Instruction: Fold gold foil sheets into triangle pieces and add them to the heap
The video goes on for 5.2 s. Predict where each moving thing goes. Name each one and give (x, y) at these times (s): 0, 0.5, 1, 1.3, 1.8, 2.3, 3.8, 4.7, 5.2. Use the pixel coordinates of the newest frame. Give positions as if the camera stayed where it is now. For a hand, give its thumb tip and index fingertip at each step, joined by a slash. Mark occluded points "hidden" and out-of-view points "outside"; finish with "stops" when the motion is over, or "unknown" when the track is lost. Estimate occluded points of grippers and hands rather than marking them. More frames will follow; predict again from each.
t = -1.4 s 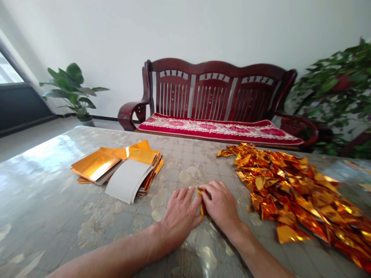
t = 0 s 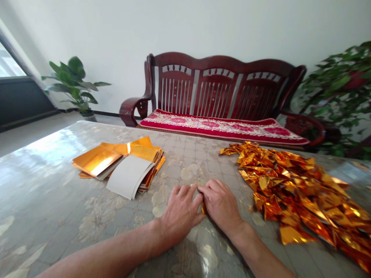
gold foil sheet: (203, 205) (203, 204) (204, 203) (205, 203) (205, 200) (205, 200) (203, 205) (201, 192) (200, 196)
left hand: (204, 214)/(202, 197) (204, 214)/(201, 197) (203, 212)/(201, 196) (203, 212)/(202, 194) (203, 212)/(204, 194) (204, 213)/(203, 196) (203, 212)/(203, 197) (201, 208)/(204, 201) (194, 198)/(194, 198)
right hand: (204, 191)/(200, 195) (204, 192)/(201, 196) (206, 195)/(201, 199) (208, 195)/(202, 198) (216, 196)/(199, 186) (222, 199)/(206, 193) (205, 196)/(198, 189) (215, 199)/(205, 200) (211, 203)/(206, 207)

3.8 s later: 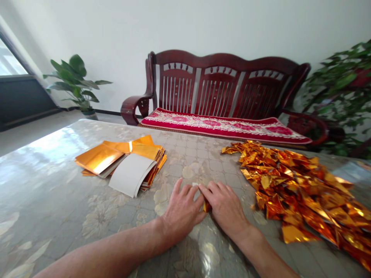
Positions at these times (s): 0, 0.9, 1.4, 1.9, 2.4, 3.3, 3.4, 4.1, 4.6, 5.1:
gold foil sheet: (205, 203) (203, 191) (202, 194) (200, 194) (199, 194) (200, 197) stops
left hand: (205, 210)/(205, 195) (203, 206)/(206, 199) (196, 197)/(196, 197) (196, 200)/(195, 189) (195, 197)/(188, 182) (192, 192)/(192, 192) (191, 192)/(192, 193) (192, 191)/(191, 195) (192, 190)/(192, 192) (194, 195)/(191, 196)
right hand: (207, 194)/(199, 187) (217, 197)/(207, 198) (212, 202)/(208, 205) (209, 196)/(206, 200) (208, 195)/(199, 176) (210, 189)/(207, 191) (209, 189)/(208, 191) (210, 189)/(208, 192) (211, 187)/(208, 190) (212, 191)/(209, 194)

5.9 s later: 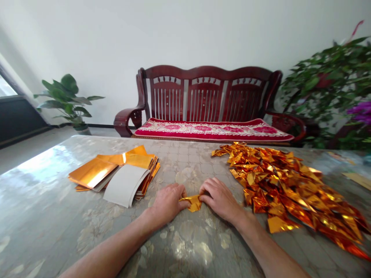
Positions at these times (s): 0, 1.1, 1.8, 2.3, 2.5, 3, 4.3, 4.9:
gold foil sheet: (192, 202) (192, 192) (190, 187) (193, 198) (191, 199) (193, 203) (191, 191) (191, 189)
left hand: (188, 203)/(184, 199) (188, 192)/(188, 198) (190, 195)/(195, 196) (184, 179)/(188, 186) (189, 184)/(188, 190) (190, 191)/(191, 192) (189, 188)/(184, 190) (187, 187)/(185, 194)
right hand: (201, 197)/(203, 196) (201, 190)/(198, 188) (194, 189)/(190, 188) (196, 191)/(193, 198) (194, 192)/(195, 201) (193, 192)/(196, 204) (197, 190)/(195, 186) (200, 182)/(200, 182)

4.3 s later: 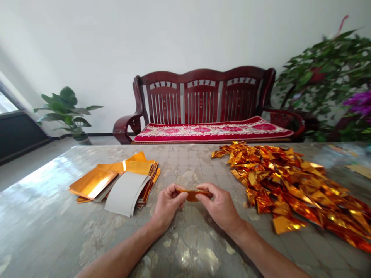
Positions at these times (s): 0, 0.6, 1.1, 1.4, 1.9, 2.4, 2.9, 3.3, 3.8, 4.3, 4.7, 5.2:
left hand: (190, 193)/(185, 195) (188, 192)/(186, 199) (187, 190)/(184, 197) (186, 191)/(183, 199) (185, 189)/(184, 197) (186, 188)/(184, 197) (187, 189)/(186, 198) (189, 191)/(188, 198) (186, 194)/(187, 192) (188, 198)/(192, 200) stops
right hand: (198, 194)/(195, 190) (200, 186)/(200, 185) (202, 188)/(201, 186) (203, 187)/(201, 191) (206, 181)/(203, 190) (203, 186)/(198, 183) (202, 188)/(198, 184) (202, 188)/(201, 187) (204, 190)/(206, 192) (205, 197)/(200, 198) (205, 197)/(199, 199) (204, 198)/(197, 200)

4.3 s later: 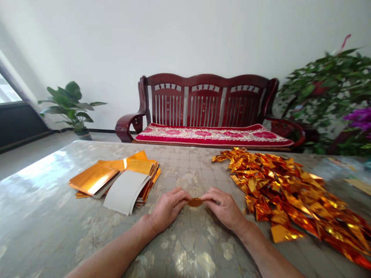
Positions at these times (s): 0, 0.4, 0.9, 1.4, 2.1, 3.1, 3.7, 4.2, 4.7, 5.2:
left hand: (188, 200)/(192, 203) (187, 201)/(193, 202) (187, 200)/(191, 204) (187, 201)/(191, 206) (189, 202)/(195, 205) (186, 198)/(191, 193) (186, 200)/(187, 204) (186, 200)/(188, 204) (188, 202)/(187, 209) (189, 203)/(186, 210)
right hand: (205, 200)/(200, 202) (205, 201)/(198, 202) (204, 201)/(197, 203) (204, 203)/(197, 205) (203, 202)/(195, 205) (201, 201)/(194, 200) (198, 202)/(193, 205) (200, 200)/(195, 197) (200, 201)/(194, 200) (199, 201)/(192, 202)

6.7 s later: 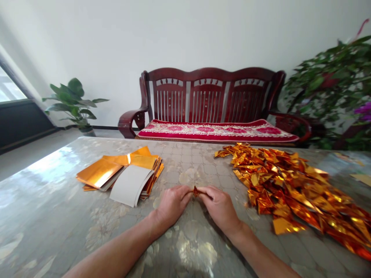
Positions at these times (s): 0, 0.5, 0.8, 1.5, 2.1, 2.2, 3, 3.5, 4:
left hand: (190, 193)/(191, 198) (188, 190)/(190, 194) (189, 192)/(191, 196) (189, 190)/(191, 193) (192, 192)/(196, 196) (192, 192)/(196, 197) (191, 192)/(194, 194) (188, 190)/(191, 187) (187, 191)/(188, 189)

